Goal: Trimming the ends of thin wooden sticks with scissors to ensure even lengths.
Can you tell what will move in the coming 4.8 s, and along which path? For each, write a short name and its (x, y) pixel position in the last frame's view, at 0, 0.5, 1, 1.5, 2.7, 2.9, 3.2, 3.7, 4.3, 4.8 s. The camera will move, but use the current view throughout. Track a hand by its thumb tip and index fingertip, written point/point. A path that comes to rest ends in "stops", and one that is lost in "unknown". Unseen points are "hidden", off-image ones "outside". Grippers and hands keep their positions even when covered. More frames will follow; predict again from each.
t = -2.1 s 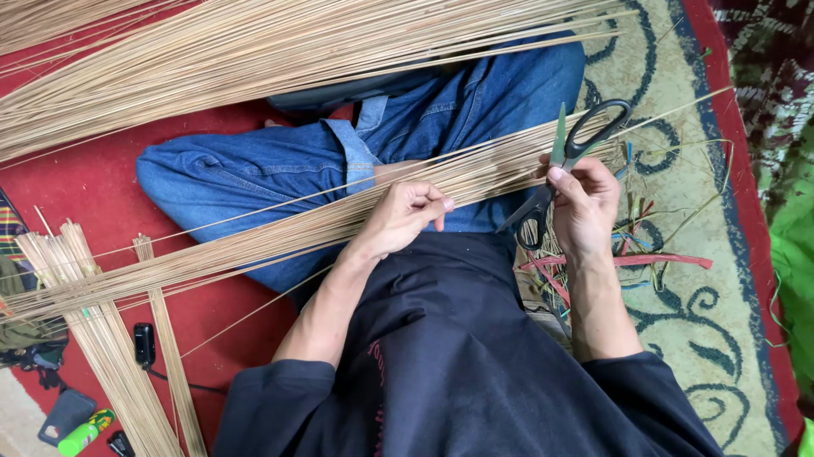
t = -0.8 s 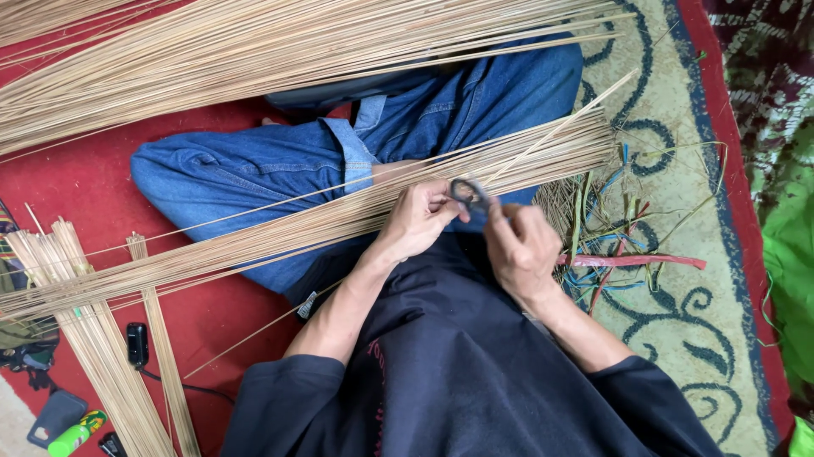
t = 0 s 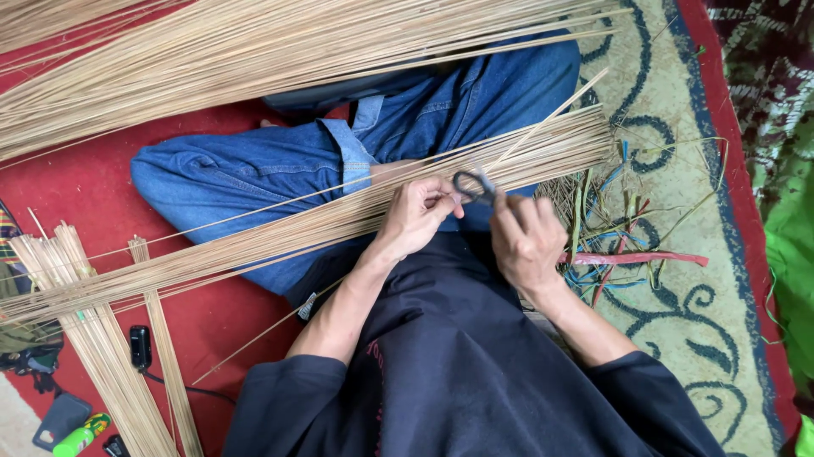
black-handled scissors: (492, 197) (496, 193) (499, 187) (474, 203) (493, 217) (496, 217) (493, 222) (490, 226) (498, 217) (495, 223)
right hand: (502, 206)/(497, 195) (503, 203)/(502, 192) (510, 194)/(506, 190) (487, 207)/(480, 204) (505, 226)/(497, 219) (508, 223)/(501, 216) (502, 231)/(497, 223) (499, 234)/(494, 228) (510, 223)/(505, 219) (504, 228)/(500, 225)

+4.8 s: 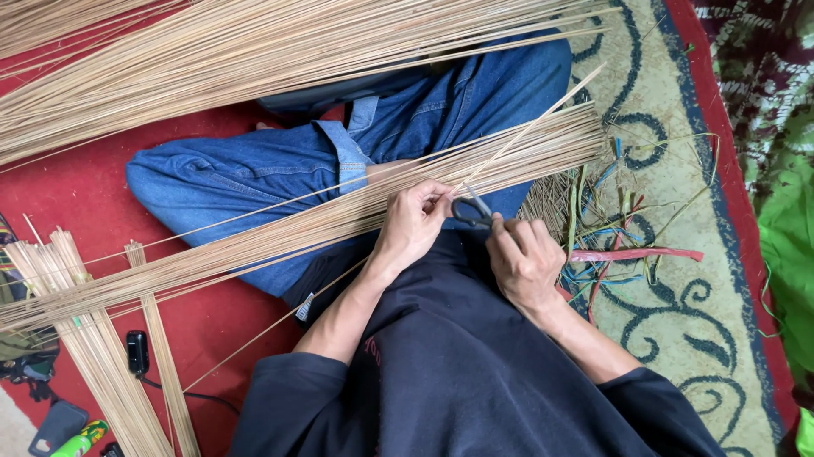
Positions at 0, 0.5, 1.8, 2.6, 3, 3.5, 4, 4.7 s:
black-handled scissors: (490, 221) (492, 219) (499, 212) (497, 219) (508, 206) stops
single thin wooden stick: (416, 222) (412, 225) (410, 231) (409, 234) (406, 235) (403, 234) (399, 234) (399, 239)
right hand: (499, 226)/(495, 223) (503, 226)/(498, 221) (511, 220)/(505, 216) (508, 223)/(505, 216) (519, 215)/(513, 211) stops

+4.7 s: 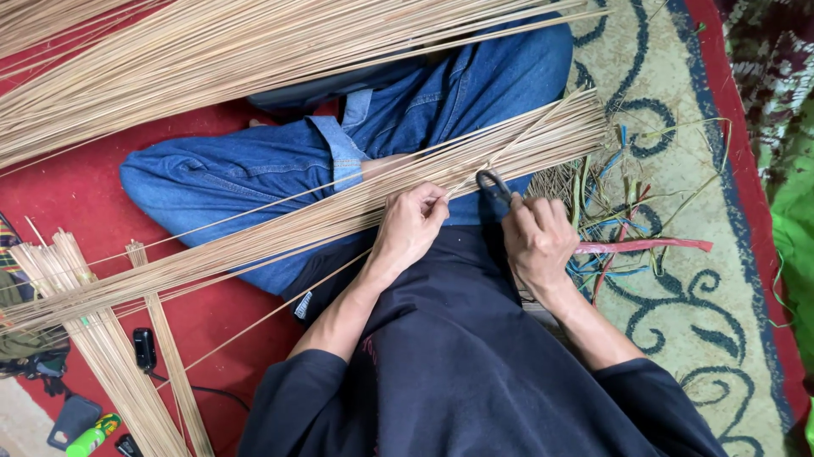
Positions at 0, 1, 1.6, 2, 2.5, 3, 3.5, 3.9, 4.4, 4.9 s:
black-handled scissors: (507, 198) (496, 204) (506, 192) (514, 184) (518, 181) (558, 153) (580, 165) (581, 165) (566, 177) (503, 200)
single thin wooden stick: (394, 236) (397, 233) (396, 232) (395, 233) (395, 233) (397, 233) (399, 234) (412, 238) stops
left hand: (443, 200)/(450, 199) (444, 204)/(450, 202) (443, 203)/(450, 201) (440, 204)/(447, 203) (442, 207)/(448, 205) (435, 211)/(443, 209) (449, 212)/(454, 213) (467, 218)/(471, 216) (482, 199)/(488, 197) (481, 198)/(489, 197)
right hand: (523, 208)/(515, 201) (508, 213)/(503, 207) (517, 202)/(513, 196) (529, 196)/(525, 192) (529, 196)/(524, 189) (566, 171)/(565, 171) (574, 156)/(583, 151) (575, 158)/(582, 152) (557, 180)/(564, 168) (493, 201)/(497, 189)

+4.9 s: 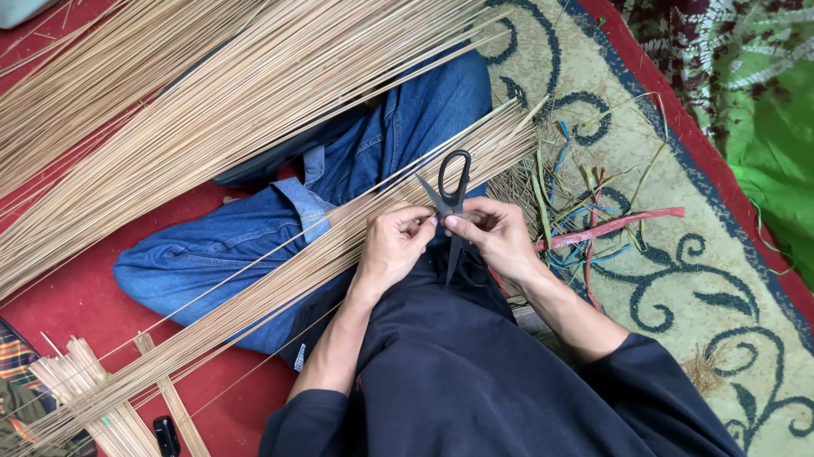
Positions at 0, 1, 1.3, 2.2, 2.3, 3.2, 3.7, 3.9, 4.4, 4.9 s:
black-handled scissors: (453, 217) (477, 187) (472, 194) (476, 190) (475, 190) (481, 183) (480, 183) (480, 185) (507, 178) (500, 174)
single thin wooden stick: (376, 268) (385, 260) (383, 258) (382, 244) (384, 243) (384, 240) (381, 246) (383, 247) (411, 241) (402, 239)
left hand: (431, 220)/(438, 217) (419, 214)/(427, 217) (453, 220)/(438, 188) (372, 175)/(383, 204) (378, 177)/(386, 210) (402, 214)/(403, 215) (369, 193)/(373, 194) (357, 177)/(358, 178) (463, 132)/(461, 103) (466, 184)/(472, 174)
right hand: (445, 220)/(445, 209) (466, 186)/(470, 183) (459, 191)/(464, 188) (461, 186)/(464, 180) (463, 185)/(465, 178) (465, 178)/(470, 175) (463, 178)/(470, 175) (464, 179)/(470, 175) (499, 171)/(505, 163) (487, 169)/(493, 161)

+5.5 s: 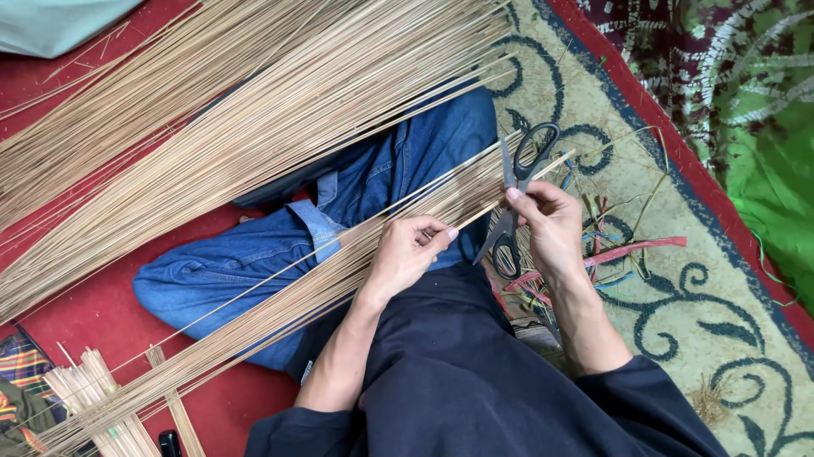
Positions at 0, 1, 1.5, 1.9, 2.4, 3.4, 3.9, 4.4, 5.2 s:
black-handled scissors: (514, 197) (466, 230) (452, 241) (455, 235) (511, 192) (526, 186) (491, 213) (466, 231) (464, 225)
single thin wooden stick: (388, 273) (374, 276) (375, 276) (377, 275) (387, 273) (395, 256) (390, 255) (382, 260) (382, 263)
left hand: (450, 236)/(454, 235) (436, 222)/(444, 218) (432, 227)/(433, 219) (429, 227)/(437, 222) (435, 237)/(446, 233) (429, 236)/(436, 228) (427, 234)/(431, 222) (417, 230)/(419, 227) (423, 231)/(426, 225)
right hand: (508, 192)/(513, 186) (482, 227)/(474, 227) (461, 244)/(458, 243) (463, 239)/(460, 237) (503, 187)/(511, 182) (521, 188)/(525, 183) (505, 218)/(499, 213) (474, 236)/(471, 237) (473, 225)/(470, 232)

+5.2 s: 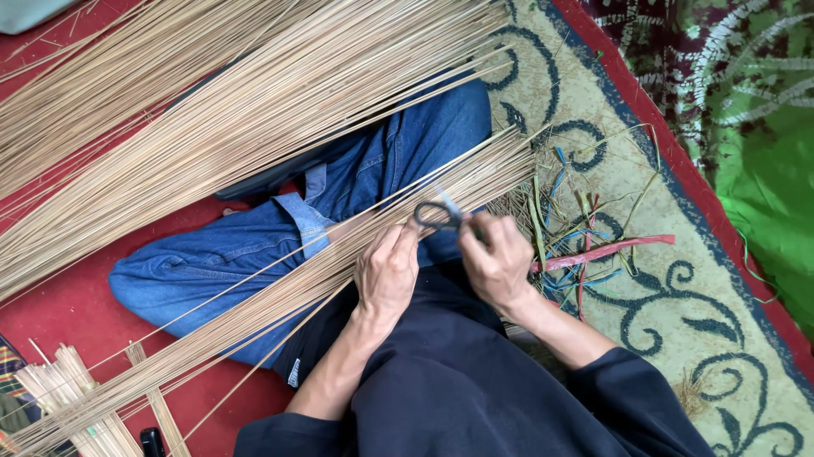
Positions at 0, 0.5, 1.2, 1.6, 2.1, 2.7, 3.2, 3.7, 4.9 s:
black-handled scissors: (458, 222) (458, 221) (467, 222) (491, 211) (470, 229) (494, 213) (462, 236) (493, 204) (456, 231)
single thin wooden stick: (374, 261) (373, 261) (383, 262) (394, 257) (396, 255) (397, 258) (391, 258) (390, 260) (378, 267)
left hand: (416, 229)/(419, 222) (415, 228)/(415, 222) (424, 233)/(426, 230) (437, 231)/(437, 227) (439, 230)/(443, 225) (439, 231)/(441, 227) (432, 232)/(439, 229) (432, 231)/(437, 225) (414, 239)/(415, 233)
right hand: (468, 223)/(465, 229) (466, 226)/(465, 230) (475, 230)/(472, 230) (497, 212)/(495, 217) (474, 231)/(474, 236) (499, 214)/(500, 222) (467, 242)/(464, 243) (501, 205)/(500, 212) (459, 238)/(460, 241)

